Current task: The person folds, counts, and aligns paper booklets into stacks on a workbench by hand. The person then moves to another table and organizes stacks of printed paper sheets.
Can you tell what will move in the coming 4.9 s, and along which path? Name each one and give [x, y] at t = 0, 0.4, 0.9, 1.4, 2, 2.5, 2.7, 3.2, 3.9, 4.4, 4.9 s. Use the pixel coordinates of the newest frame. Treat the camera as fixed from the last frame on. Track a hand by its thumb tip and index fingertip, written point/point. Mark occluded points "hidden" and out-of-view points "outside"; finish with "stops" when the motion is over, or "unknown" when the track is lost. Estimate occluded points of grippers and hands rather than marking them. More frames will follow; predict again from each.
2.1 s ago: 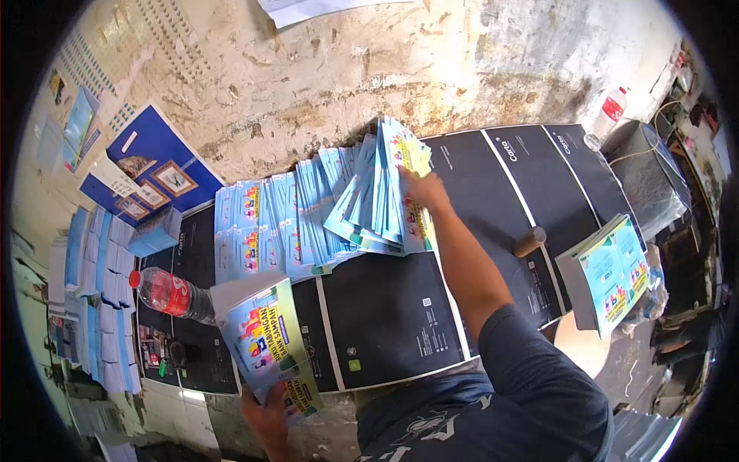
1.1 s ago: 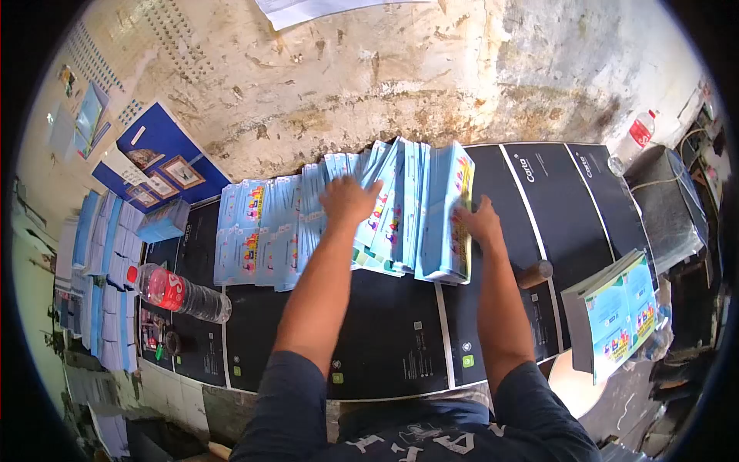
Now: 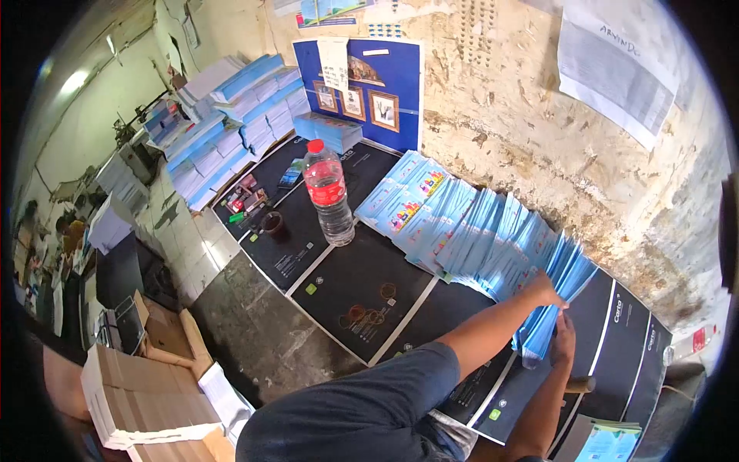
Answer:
stack of folded blue booklets: [552, 298] [527, 333] [494, 359] [482, 370] [480, 366] [488, 376] [483, 380] [477, 379] [483, 373] [476, 376] [478, 377]
left hand: [563, 308]/[537, 275] [528, 341]/[515, 313] [495, 375]/[493, 339] [448, 382]/[497, 345] [448, 364]/[482, 328] [446, 383]/[485, 340] [444, 391]/[481, 349] [449, 386]/[481, 343] [446, 386]/[481, 342] [442, 393]/[478, 348] [430, 362]/[442, 339]
right hand: [563, 311]/[554, 308] [529, 347]/[534, 348] [490, 376]/[508, 372] [477, 411]/[511, 357] [495, 397]/[522, 352] [483, 410]/[530, 360] [477, 381]/[511, 348] [459, 410]/[498, 361] [455, 410]/[502, 370] [467, 408]/[504, 358] [477, 412]/[508, 367]

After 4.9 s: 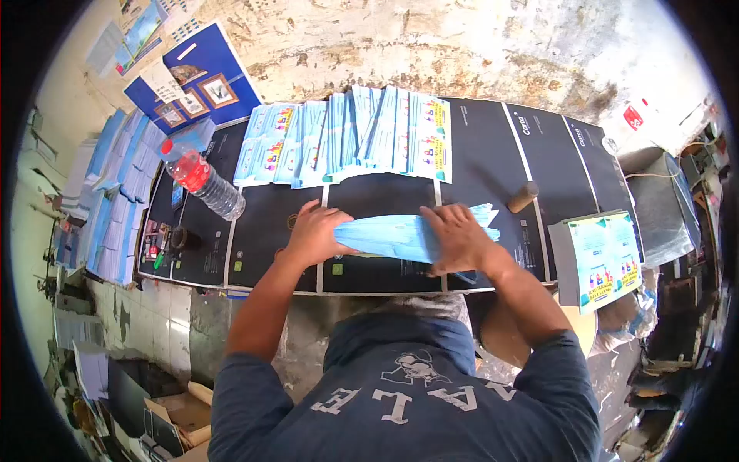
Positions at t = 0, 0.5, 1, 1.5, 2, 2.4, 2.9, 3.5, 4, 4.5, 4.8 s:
stack of folded blue booklets: [406, 237] [415, 236] [416, 227] [412, 233] [394, 232] [397, 219] [404, 235] [406, 245] [410, 255] [401, 248] [403, 249]
left hand: [355, 250]/[350, 223] [357, 250]/[352, 220] [361, 248]/[352, 196] [362, 237]/[344, 203] [345, 267]/[319, 210] [345, 246]/[327, 195] [359, 268]/[331, 216] [357, 286]/[338, 243] [358, 276]/[347, 241] stops
right hand: [433, 269]/[427, 211] [466, 259]/[472, 214] [490, 210]/[467, 198] [448, 280]/[473, 233] [452, 268]/[466, 225] [457, 252]/[466, 219] [465, 273]/[467, 245] [457, 270]/[468, 226] [468, 266]/[466, 239] [340, 268]/[337, 216] [347, 291]/[337, 227]

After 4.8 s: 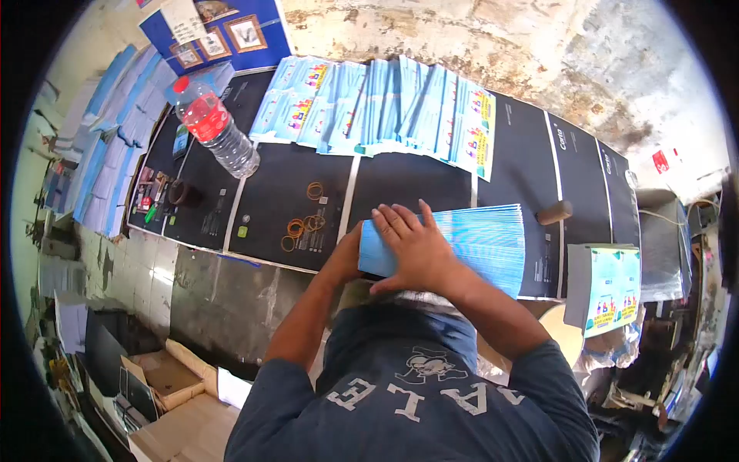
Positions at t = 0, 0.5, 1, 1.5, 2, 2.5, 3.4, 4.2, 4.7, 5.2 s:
stack of folded blue booklets: [442, 246] [441, 246] [436, 236] [417, 240] [406, 235] [408, 230] [411, 220] [410, 223] [412, 234] [408, 237]
left hand: [387, 268]/[380, 223] [378, 243]/[376, 225] [384, 221]/[371, 178] [416, 260]/[413, 259] [416, 256]/[394, 258] [419, 255]/[404, 254] [414, 259]/[396, 251] [417, 255]/[391, 249] [417, 257]/[410, 248] [417, 259]/[408, 253]
right hand: [376, 282]/[377, 210] [478, 274]/[480, 221] [475, 275]/[487, 237] [430, 261]/[464, 239] [403, 167]/[418, 159] [389, 212]/[410, 177] [394, 266]/[420, 230] [409, 268]/[424, 238] [466, 244]/[480, 228] [460, 244]/[474, 231]

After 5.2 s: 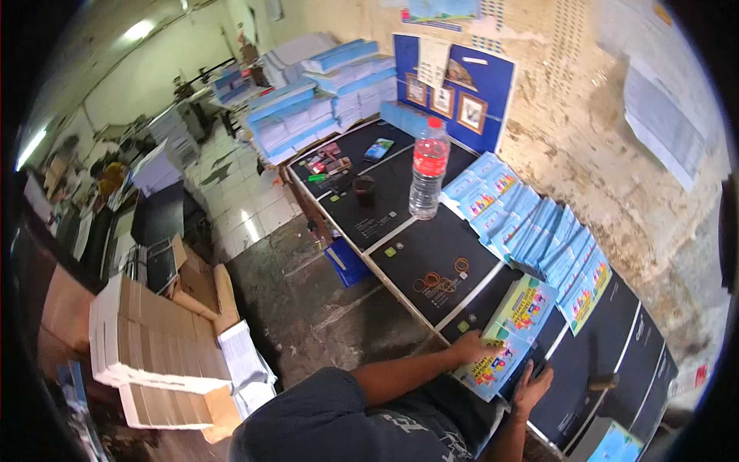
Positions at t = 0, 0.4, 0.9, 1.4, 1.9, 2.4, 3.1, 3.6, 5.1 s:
stack of folded blue booklets: [508, 335] [510, 334] [509, 335] [507, 336] [507, 336] [495, 355] [531, 326] [527, 329] [517, 347]
left hand: [506, 352]/[497, 347] [504, 352]/[496, 345] [504, 351]/[497, 347] [504, 353]/[495, 347] [502, 353]/[495, 347] [485, 365]/[481, 369] [510, 349]/[537, 311] [506, 350]/[544, 324] [485, 353]/[529, 334]
right hand: [532, 364]/[546, 362] [526, 365]/[541, 361] [526, 367]/[542, 360] [525, 368]/[542, 363] [525, 369]/[540, 362] [514, 386]/[498, 385] [522, 367]/[549, 342] [511, 369]/[551, 341] [539, 358]/[531, 339]

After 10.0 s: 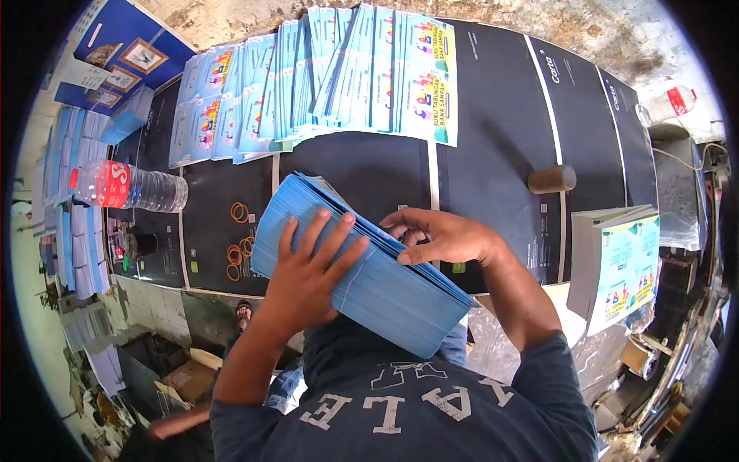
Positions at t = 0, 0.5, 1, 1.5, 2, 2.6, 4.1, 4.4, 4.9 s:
right hand: [400, 261]/[388, 224] [406, 247]/[388, 225] [397, 269]/[390, 233] [393, 262]/[386, 235] [395, 265]/[388, 235] [390, 268]/[383, 235] [389, 269]/[383, 236] [391, 264]/[382, 236] [392, 263]/[378, 236]

